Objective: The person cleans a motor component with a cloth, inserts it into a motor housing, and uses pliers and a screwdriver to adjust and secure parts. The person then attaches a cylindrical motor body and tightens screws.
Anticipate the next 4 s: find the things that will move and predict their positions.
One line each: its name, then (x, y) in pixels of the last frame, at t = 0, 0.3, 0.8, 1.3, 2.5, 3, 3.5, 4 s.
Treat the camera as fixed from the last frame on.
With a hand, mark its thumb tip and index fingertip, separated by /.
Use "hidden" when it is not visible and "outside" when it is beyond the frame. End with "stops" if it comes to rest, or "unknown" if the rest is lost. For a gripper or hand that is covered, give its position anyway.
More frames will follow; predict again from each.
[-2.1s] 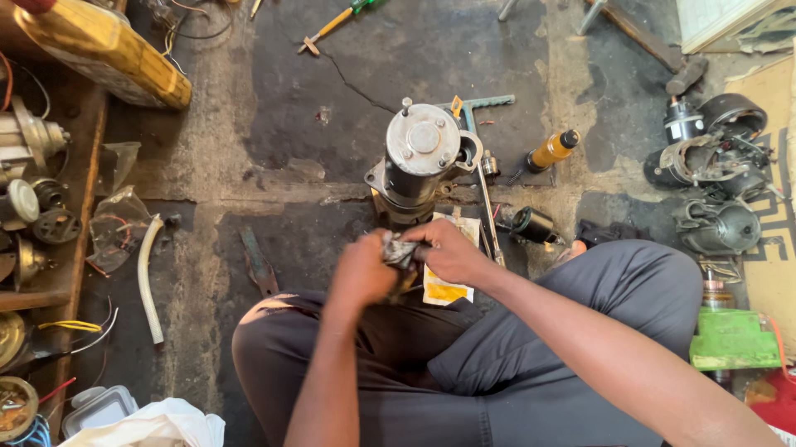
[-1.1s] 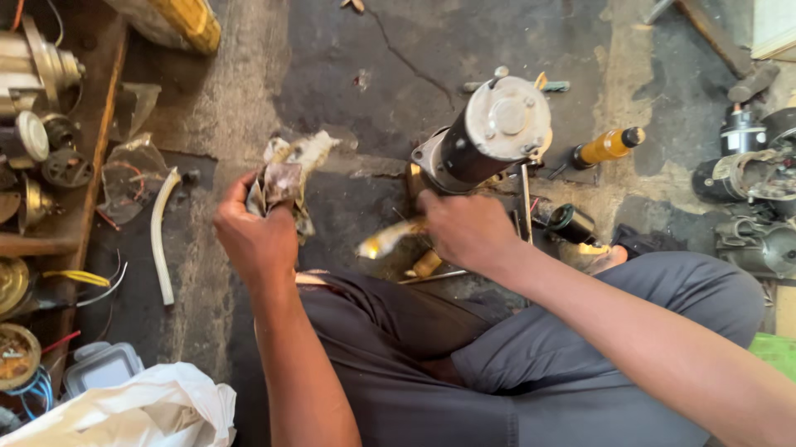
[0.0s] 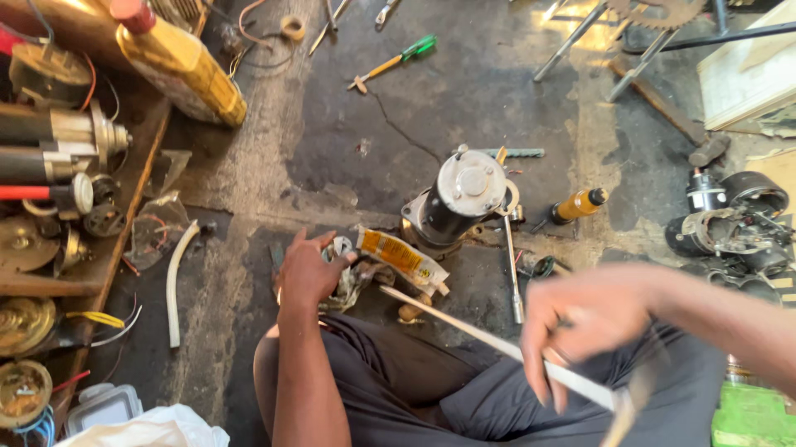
long T-handle socket wrench: (512, 351) (618, 353) (732, 126) (727, 29) (741, 52) outside (768, 76) (758, 91)
steel through bolt: (490, 207) (490, 207) hidden hidden (522, 220) (526, 220) (520, 223) (515, 218)
left hand: (352, 260)/(331, 233) (430, 289)/(439, 255) (628, 203)/(662, 169) (585, 156)/(605, 133) (536, 255)/(509, 146) (522, 240)/(480, 139) stops
right hand: (557, 373)/(549, 395) (594, 402)/(585, 410) outside outside (754, 36)/(747, 32) (764, 94)/(767, 80) (736, 107)/(756, 58) (679, 124)/(720, 37)

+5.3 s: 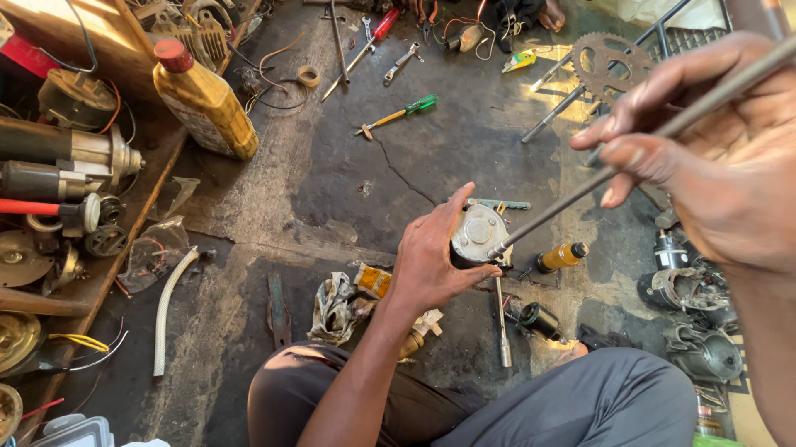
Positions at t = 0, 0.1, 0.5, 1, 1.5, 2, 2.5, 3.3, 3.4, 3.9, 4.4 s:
long T-handle socket wrench: (647, 144) (645, 134) (645, 154) (632, 153) (628, 154) (628, 166) (608, 119) (592, 80) (594, 84) (590, 85) (579, 84)
right hand: (626, 141)/(648, 100) (648, 135)/(654, 91) (626, 147)/(640, 102) (605, 157)/(621, 140) (609, 159)/(623, 134) (636, 157)/(651, 133) (670, 75)/(659, 81) (637, 23)/(635, 29) (625, 31)/(625, 27) (625, 48)/(622, 14) (594, 67)/(584, 32)

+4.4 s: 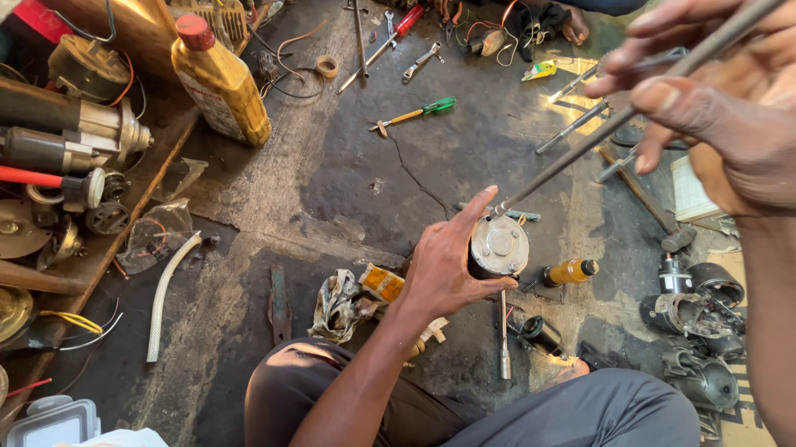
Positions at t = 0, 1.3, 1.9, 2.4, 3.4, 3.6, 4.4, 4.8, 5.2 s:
long T-handle socket wrench: (634, 108) (633, 125) (633, 109) (636, 105) (630, 111) (637, 104) (644, 111) (635, 113) (629, 114)
right hand: (654, 91)/(647, 55) (626, 88)/(651, 89) (620, 98)/(660, 62) (631, 91)/(656, 64) (632, 85)/(654, 60) (618, 97)/(650, 67) (652, 96)/(657, 69) (622, 101)/(649, 77) (634, 95)/(645, 72)

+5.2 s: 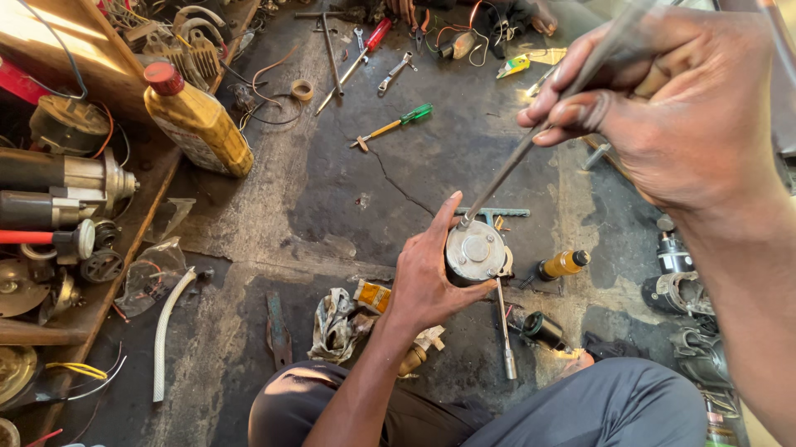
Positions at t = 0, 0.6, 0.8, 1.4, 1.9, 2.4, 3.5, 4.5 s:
long T-handle socket wrench: (556, 109) (550, 108) (550, 107) (592, 122) (630, 133) (636, 148) (631, 199) (648, 191)
left hand: (495, 289)/(453, 194) (493, 288)/(453, 194) (494, 290)/(454, 195) (491, 286)/(485, 211) (494, 283)/(504, 244) (495, 282)/(496, 251) (494, 280)/(465, 219) (495, 281)/(466, 219)
right hand: (558, 90)/(563, 68) (558, 77)/(570, 56) (554, 95)/(554, 61) (588, 103)/(598, 98) (627, 119)/(631, 104) (646, 145)/(644, 136) (711, 163)/(654, 103) (737, 178)/(687, 112)

